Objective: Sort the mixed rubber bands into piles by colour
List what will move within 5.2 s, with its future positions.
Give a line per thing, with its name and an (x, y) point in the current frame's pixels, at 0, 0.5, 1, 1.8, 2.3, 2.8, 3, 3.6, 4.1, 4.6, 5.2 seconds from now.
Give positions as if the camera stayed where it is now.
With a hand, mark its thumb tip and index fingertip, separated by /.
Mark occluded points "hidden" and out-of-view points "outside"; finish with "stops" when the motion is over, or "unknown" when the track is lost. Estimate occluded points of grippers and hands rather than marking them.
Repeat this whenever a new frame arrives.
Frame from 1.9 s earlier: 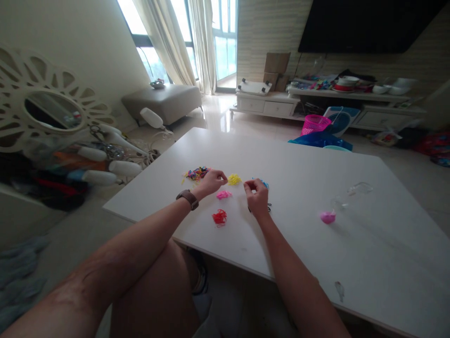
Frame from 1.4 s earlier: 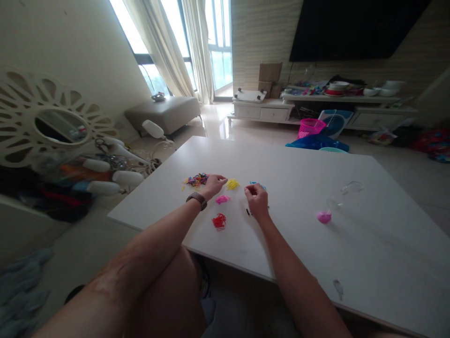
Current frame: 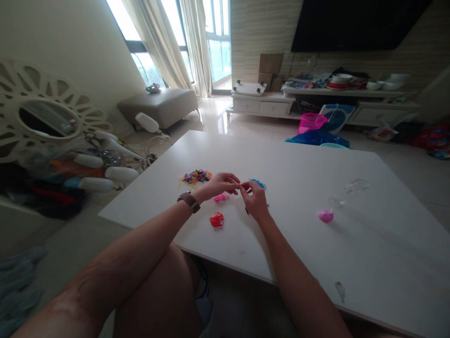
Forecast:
red rubber band: (240, 185) (240, 184) (241, 187) (235, 189) (240, 187) (231, 192) (238, 190) (232, 195) (218, 216) hidden hidden
yellow rubber band: hidden (238, 182) (236, 182) (228, 186) (232, 184) (226, 188) (226, 186) hidden hidden hidden hidden
left hand: (243, 187)/(240, 186) (240, 184)/(238, 184) (238, 185)/(235, 186) (228, 187)/(225, 187) (243, 190)/(238, 189) (227, 192)/(225, 193) (227, 189)/(225, 190) (232, 197)/(230, 196) (194, 176)/(193, 175) (189, 195)/(185, 195) (184, 196)/(183, 193)
right hand: (241, 187)/(239, 189) (241, 185)/(241, 187) (241, 186)/(241, 189) (238, 190)/(238, 193) (241, 187)/(241, 191) (234, 193)/(234, 196) (237, 191)/(237, 195) (232, 195)/(232, 198) (220, 217)/(220, 220) (220, 213)/(220, 215) (221, 213)/(221, 216)

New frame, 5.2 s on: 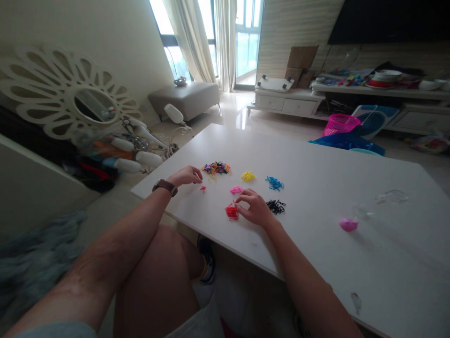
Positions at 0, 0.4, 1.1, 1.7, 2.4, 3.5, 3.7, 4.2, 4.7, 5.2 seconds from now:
left hand: (203, 184)/(202, 182) (203, 189)/(203, 187) (205, 181)/(205, 181) (207, 180)/(205, 178) (208, 194)/(204, 192) (222, 177)/(222, 175) (222, 176)/(222, 174) (214, 170)/(212, 170) (206, 171)/(207, 170) (237, 187)/(237, 187)
right hand: (237, 205)/(236, 207) (236, 205)/(237, 208) (237, 205)/(237, 208) (237, 205)/(237, 208) (237, 205)/(237, 208) (238, 203)/(238, 208) (237, 202)/(239, 207) (238, 201)/(239, 206) (241, 200)/(241, 204) (245, 192)/(243, 189)

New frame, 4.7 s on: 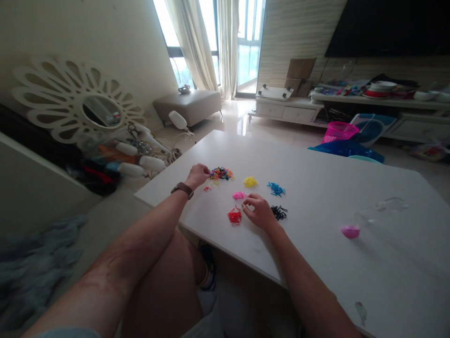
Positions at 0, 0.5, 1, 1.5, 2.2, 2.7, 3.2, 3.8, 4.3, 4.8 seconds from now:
blue rubber band: hidden hidden (252, 190) (250, 191) (251, 189) (253, 189) (244, 185) (252, 190) (261, 186) (279, 189)
left hand: (209, 176)/(210, 176) (240, 192)/(239, 193) (250, 190)/(248, 191) (247, 190)/(249, 191) (251, 190)/(251, 189) (255, 191)/(250, 192) (243, 185)/(238, 186) (251, 193)/(247, 193) (242, 186)/(239, 187) (244, 182)/(249, 186)
right hand: (243, 205)/(244, 210) (247, 197)/(246, 194) (256, 191)/(254, 191) (253, 192)/(251, 192) (254, 190)/(253, 193) (255, 190)/(255, 193) (260, 187)/(261, 192) (253, 191)/(252, 194) (265, 188)/(264, 191) (281, 187)/(282, 191)

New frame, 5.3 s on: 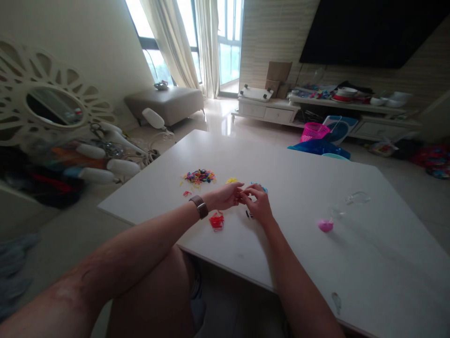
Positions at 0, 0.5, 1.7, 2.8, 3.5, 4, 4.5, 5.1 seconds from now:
yellow rubber band: hidden hidden (240, 195) (241, 190) (240, 188) (232, 182) (229, 179) hidden
left hand: (245, 186)/(246, 194) (244, 192)/(246, 194) (234, 187)/(231, 185) (241, 190)/(238, 193) (239, 189)/(235, 189) (233, 184)/(231, 186) (229, 178)/(226, 182) (229, 183)/(229, 186)
right hand: (242, 194)/(241, 196) (240, 203)/(238, 204) (240, 195)/(244, 196) (243, 192)/(245, 194) (246, 190)/(247, 194) stops

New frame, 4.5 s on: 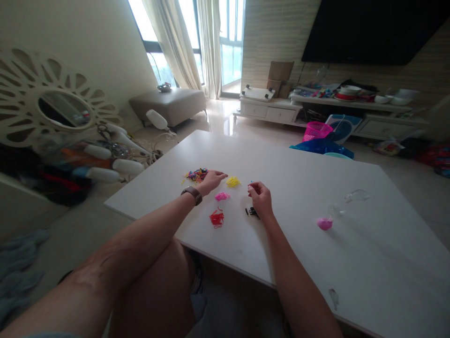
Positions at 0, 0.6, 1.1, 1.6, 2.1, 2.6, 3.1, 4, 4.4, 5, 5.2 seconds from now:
small tangle of red rubber bands: (188, 191) (188, 191) (188, 191) (188, 191) (188, 191) (188, 191) (188, 191) (188, 191) (187, 186) (182, 181) (181, 180)
pink rubber band: hidden hidden (243, 190) (240, 191) (228, 202) (223, 198) hidden hidden hidden hidden hidden
left hand: (229, 176)/(227, 181) (230, 182)/(229, 184) (232, 175)/(239, 182) (242, 188)/(244, 190) (226, 206)/(227, 203) (218, 212)/(221, 209) (216, 210)/(219, 212) (195, 188)/(197, 185) (191, 190)/(192, 187) (189, 181)/(186, 181) (190, 179)/(185, 180)
right hand: (249, 186)/(248, 188) (247, 187)/(247, 190) (245, 190)/(243, 188) (240, 192)/(238, 193) (240, 192)/(240, 192) (241, 192)/(240, 195) (241, 193)/(240, 196) (238, 197)/(236, 200) (238, 213)/(235, 217) (240, 220)/(237, 224) (240, 220)/(237, 224)

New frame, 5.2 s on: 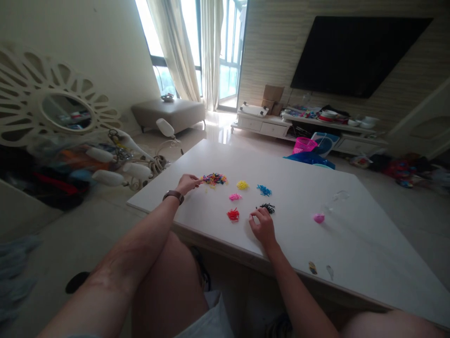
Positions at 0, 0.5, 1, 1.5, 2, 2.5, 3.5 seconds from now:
small tangle of red rubber bands: (200, 182) (200, 184) (232, 186) (253, 182) (251, 187) (249, 189) (247, 188)
left hand: (206, 182)/(200, 183) (204, 181)/(197, 182) (233, 184)/(230, 187) (253, 183)/(251, 182) (252, 188)/(248, 188) (248, 190)/(246, 190) (240, 187)/(241, 188)
right hand: (252, 216)/(250, 219) (252, 217)/(250, 221) (253, 210)/(251, 213) (256, 185)/(255, 185) (253, 192)/(251, 190) (252, 192)/(250, 192) (254, 190)/(253, 193)

